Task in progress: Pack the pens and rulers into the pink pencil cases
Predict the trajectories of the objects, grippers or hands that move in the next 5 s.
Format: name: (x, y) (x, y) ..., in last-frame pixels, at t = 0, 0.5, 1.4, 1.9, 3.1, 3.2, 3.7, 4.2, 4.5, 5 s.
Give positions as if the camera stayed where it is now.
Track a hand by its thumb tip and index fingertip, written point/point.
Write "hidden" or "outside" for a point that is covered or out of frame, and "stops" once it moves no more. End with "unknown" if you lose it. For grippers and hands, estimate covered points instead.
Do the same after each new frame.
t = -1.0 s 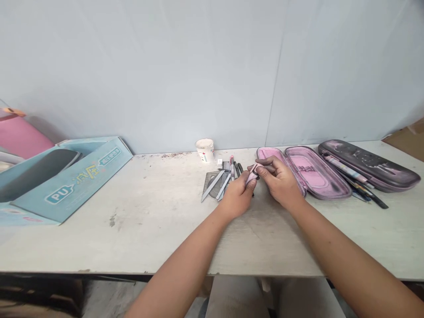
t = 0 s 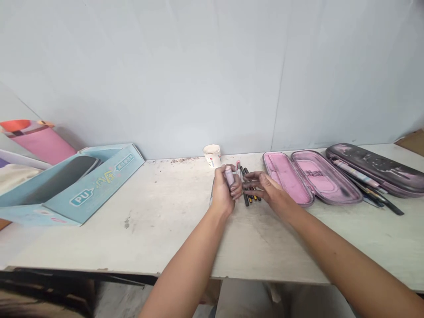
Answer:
thick lilac marker: (231, 179) (226, 182) (256, 181) (256, 182) (228, 182) (229, 184) (231, 185) (231, 185) (232, 182) (289, 159)
left hand: (227, 164)/(236, 172) (213, 163)/(228, 169) (262, 174)/(262, 183) (257, 170)/(260, 179) (217, 165)/(225, 170) (218, 166)/(224, 171) (220, 165)/(227, 171) (220, 165)/(228, 171) (220, 163)/(228, 169) (280, 141)/(288, 148)
right hand: (259, 176)/(245, 177) (248, 189)/(241, 198) (260, 174)/(256, 169) (260, 174)/(259, 175) (251, 180)/(238, 188) (251, 180)/(237, 187) (250, 179)/(238, 188) (250, 178)/(237, 189) (247, 181)/(240, 189) (291, 181)/(293, 177)

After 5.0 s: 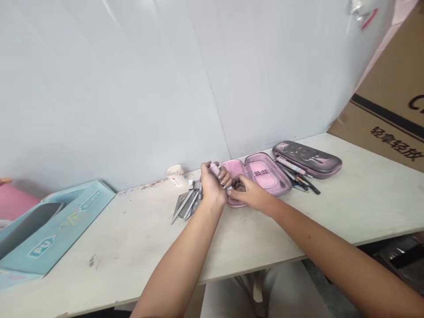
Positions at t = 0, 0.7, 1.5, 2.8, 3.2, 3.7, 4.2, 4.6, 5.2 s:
thick lilac marker: (220, 175) (251, 177) (279, 179) stops
short black pen: hidden hidden (197, 193) (269, 186) stops
pale pen with pink-topped cap: (202, 186) (202, 186) (202, 186) (202, 186) (202, 186) (201, 184) (218, 188) (209, 192) (214, 189)
left hand: (211, 161)/(217, 166) (269, 178)/(265, 175) (200, 208)/(206, 197) (254, 172)/(253, 166) (198, 190)/(195, 187) (197, 191)/(203, 196) (218, 195)/(224, 196) (210, 187)/(215, 191) (203, 188)/(201, 190)
right hand: (226, 192)/(231, 187) (275, 177)/(281, 173) (202, 222)/(207, 204) (275, 182)/(282, 180) (272, 183)/(275, 178) (220, 181)/(222, 176) (214, 191)/(214, 175) (235, 173)/(237, 170) (223, 184)/(228, 187)

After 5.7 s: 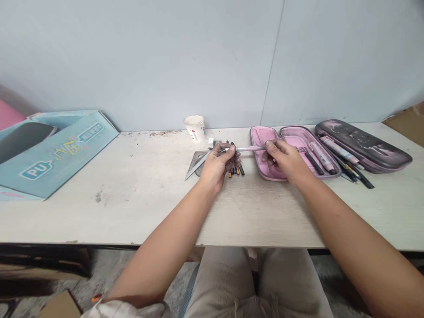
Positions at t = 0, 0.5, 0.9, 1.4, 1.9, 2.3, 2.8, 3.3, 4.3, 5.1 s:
pale pen with pink-topped cap: (250, 149) (256, 147) (253, 154) (249, 162) (245, 169) (245, 169) hidden hidden (253, 156) (253, 155)
thin pen refill with tip: hidden (222, 148) (210, 145) (211, 146) (227, 147) (233, 151) (236, 153) (230, 144) hidden hidden
slim dark pen tube: hidden (229, 155) (229, 155) (238, 151) (247, 145) (250, 152) (243, 143) (234, 134) hidden hidden
left hand: (237, 149)/(231, 151) (224, 140)/(219, 150) (214, 142)/(208, 145) (214, 142)/(210, 145) (229, 151)/(231, 146) (233, 156)/(240, 151) (243, 158)/(245, 152) (233, 150)/(234, 143) (239, 162)/(243, 152) (240, 161)/(244, 156)
right hand: (266, 146)/(264, 150) (263, 153)/(264, 151) (244, 171)/(244, 166) (230, 174)/(236, 168) (253, 154)/(254, 148) (257, 157)/(256, 151) (238, 153)/(242, 134) (248, 175)/(245, 167) (268, 147)/(270, 157) (268, 152)/(267, 155)

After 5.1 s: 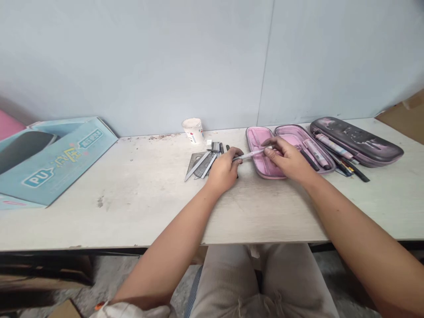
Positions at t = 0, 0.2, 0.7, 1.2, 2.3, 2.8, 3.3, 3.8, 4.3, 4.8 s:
pale pen with pink-topped cap: (250, 155) (251, 156) (254, 157) (265, 130) (264, 158) (287, 131) (291, 141) (293, 150) (295, 157) (295, 157)
left hand: (239, 161)/(242, 156) (240, 162)/(243, 157) (241, 162)/(244, 155) (245, 154)/(245, 145) (263, 167)/(257, 176) (284, 142)/(284, 153) (305, 156)/(296, 151) (239, 155)/(240, 149) (204, 155)/(208, 149) (208, 154)/(212, 153)
right hand: (265, 150)/(264, 154) (264, 152)/(264, 153) (265, 149)/(271, 161) (284, 135)/(279, 153) (279, 135)/(272, 139) (288, 131)/(279, 137) (309, 141)/(314, 141) (278, 151)/(281, 148) (220, 147)/(223, 143) (216, 152)/(220, 147)

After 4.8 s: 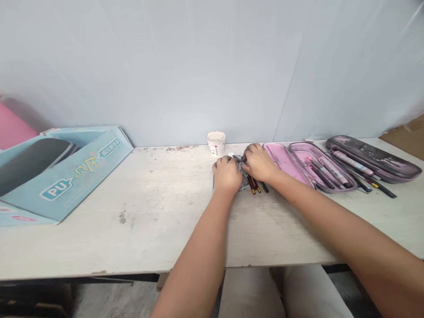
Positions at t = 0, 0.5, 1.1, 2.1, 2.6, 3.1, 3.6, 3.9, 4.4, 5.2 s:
red and black pencil: (251, 184) (251, 184) (251, 184) (251, 184) (261, 176) (266, 176) (275, 162) (275, 161) (277, 160) (290, 174)
small white pencil sharpener: (230, 153) (230, 153) (230, 153) (230, 153) (230, 153) (230, 153) (237, 155) (241, 157) (251, 159) (277, 171)
left hand: (237, 164)/(239, 164) (306, 179)/(307, 171) (302, 173)/(300, 169) (251, 178)/(249, 176) (255, 177)/(255, 174) (259, 174)/(261, 177) (237, 153)/(231, 151) (241, 152)/(238, 149) (253, 152)/(256, 158) (286, 177)/(283, 174)
right hand: (243, 163)/(245, 158) (310, 168)/(311, 164) (329, 172)/(328, 171) (259, 186)/(264, 183) (267, 182)/(266, 177) (269, 177)/(269, 177) (283, 164)/(278, 164) (283, 162)/(277, 162) (283, 164)/(277, 164) (287, 173)/(295, 186)

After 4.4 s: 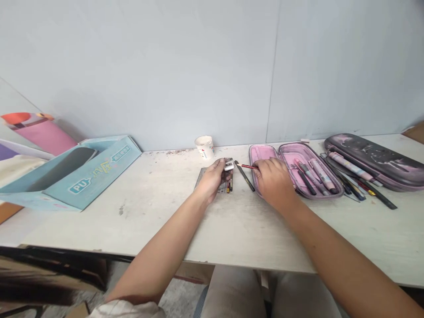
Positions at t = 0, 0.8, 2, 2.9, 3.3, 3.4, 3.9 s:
red and black pencil: (250, 167) (249, 183) (231, 170) stops
small white pencil sharpener: (229, 165) (242, 179) (222, 170) stops
left hand: (227, 159)/(232, 164) (246, 185)/(248, 182) (231, 172)/(229, 172) (230, 163)/(227, 169) (235, 169)/(230, 168) (234, 166)/(229, 167) (231, 165)/(229, 168)
right hand: (255, 170)/(253, 170) (250, 181)/(261, 194) (237, 172)/(244, 181) (239, 168)/(242, 174) (235, 167)/(241, 178) (237, 166)/(241, 176) (234, 168)/(239, 173)

